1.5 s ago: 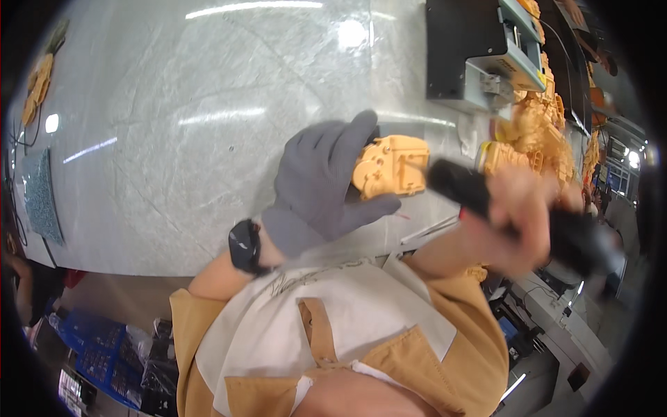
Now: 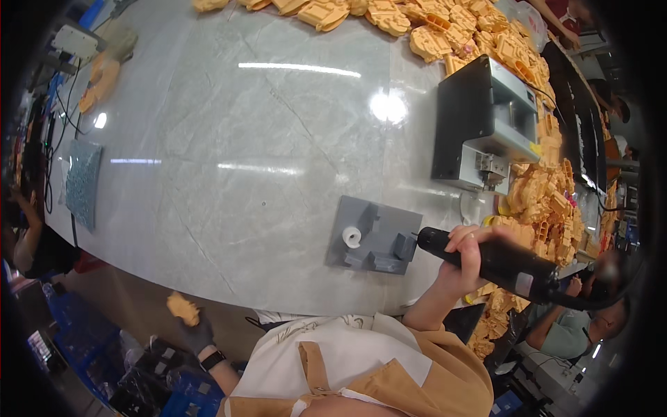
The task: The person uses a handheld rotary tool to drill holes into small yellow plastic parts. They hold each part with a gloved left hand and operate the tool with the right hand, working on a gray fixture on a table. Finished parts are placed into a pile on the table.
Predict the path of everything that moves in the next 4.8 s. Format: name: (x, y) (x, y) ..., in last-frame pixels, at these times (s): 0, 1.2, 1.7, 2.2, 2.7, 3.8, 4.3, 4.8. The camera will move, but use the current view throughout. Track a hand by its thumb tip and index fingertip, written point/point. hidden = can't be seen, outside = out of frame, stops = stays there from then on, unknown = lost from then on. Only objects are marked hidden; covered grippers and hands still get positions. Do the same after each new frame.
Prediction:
black handheld rotary tool: (494, 262) (492, 298) (490, 300) (493, 303) (568, 200) (482, 299) (499, 290) (557, 210)
yellow plastic housing: hidden (369, 248) (384, 246) (400, 247) (394, 238) (401, 235) stops
left hand: (167, 318)/(171, 308) (350, 287)/(394, 204) (366, 248)/(401, 216) (399, 269)/(430, 235) (371, 259)/(387, 220) (378, 253)/(385, 217) (377, 251)/(385, 216) (373, 256)/(386, 215)
right hand: (469, 240)/(502, 224) (485, 286)/(513, 267) (482, 286)/(511, 264) (490, 290)/(517, 271) (563, 169)/(583, 166) (473, 286)/(517, 270) (500, 289)/(539, 272) (546, 191)/(570, 178)

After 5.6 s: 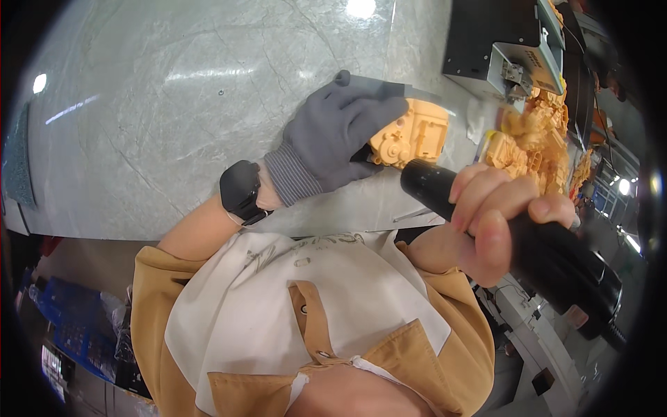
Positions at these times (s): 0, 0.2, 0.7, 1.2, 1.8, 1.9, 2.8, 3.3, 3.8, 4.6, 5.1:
black handheld rotary tool: (513, 238) (501, 237) (583, 211) (566, 204) (553, 171) (554, 162) (545, 200) (514, 365) (557, 333) (551, 261) (515, 270)
yellow plastic housing: (410, 133) (410, 133) (407, 133) (405, 133) (408, 134) (407, 132) (406, 127) (427, 188) (154, 223) hidden hidden
left hand: (375, 161)/(401, 105) (379, 155)/(403, 100) (376, 161)/(401, 105) (369, 162)/(393, 107) (383, 160)/(401, 100) (384, 160)/(401, 96) (400, 149)/(389, 70) (374, 152)/(431, 167) (154, 234)/(144, 228) unknown
right hand: (488, 228)/(549, 203) (464, 224)/(530, 209) (600, 184)/(613, 178) (573, 180)/(608, 174) (544, 143)/(592, 126) (540, 130)/(585, 116) (554, 194)/(593, 177) (496, 406)/(492, 404) (468, 359)/(461, 356) (539, 279)/(571, 263) (510, 279)/(542, 268)

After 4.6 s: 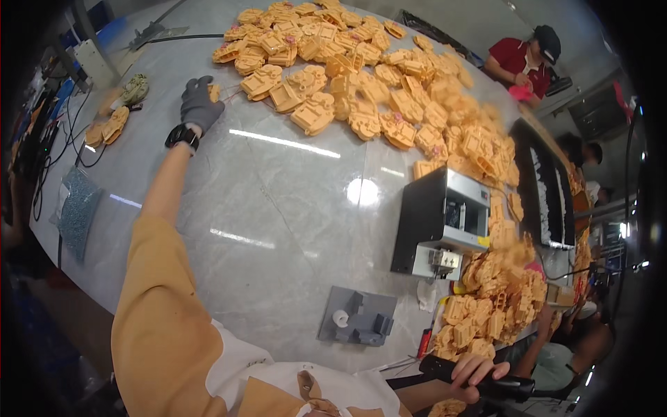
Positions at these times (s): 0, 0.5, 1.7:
black handheld rotary tool: (477, 378) (459, 393) (481, 321)
yellow plastic housing: (212, 94) (371, 316) (356, 303)
left hand: (219, 99)/(206, 79) (355, 341)/(398, 317) (344, 325)/(356, 281)
right hand: (469, 394)/(499, 373) (457, 401)/(487, 385) (478, 305)/(505, 286)

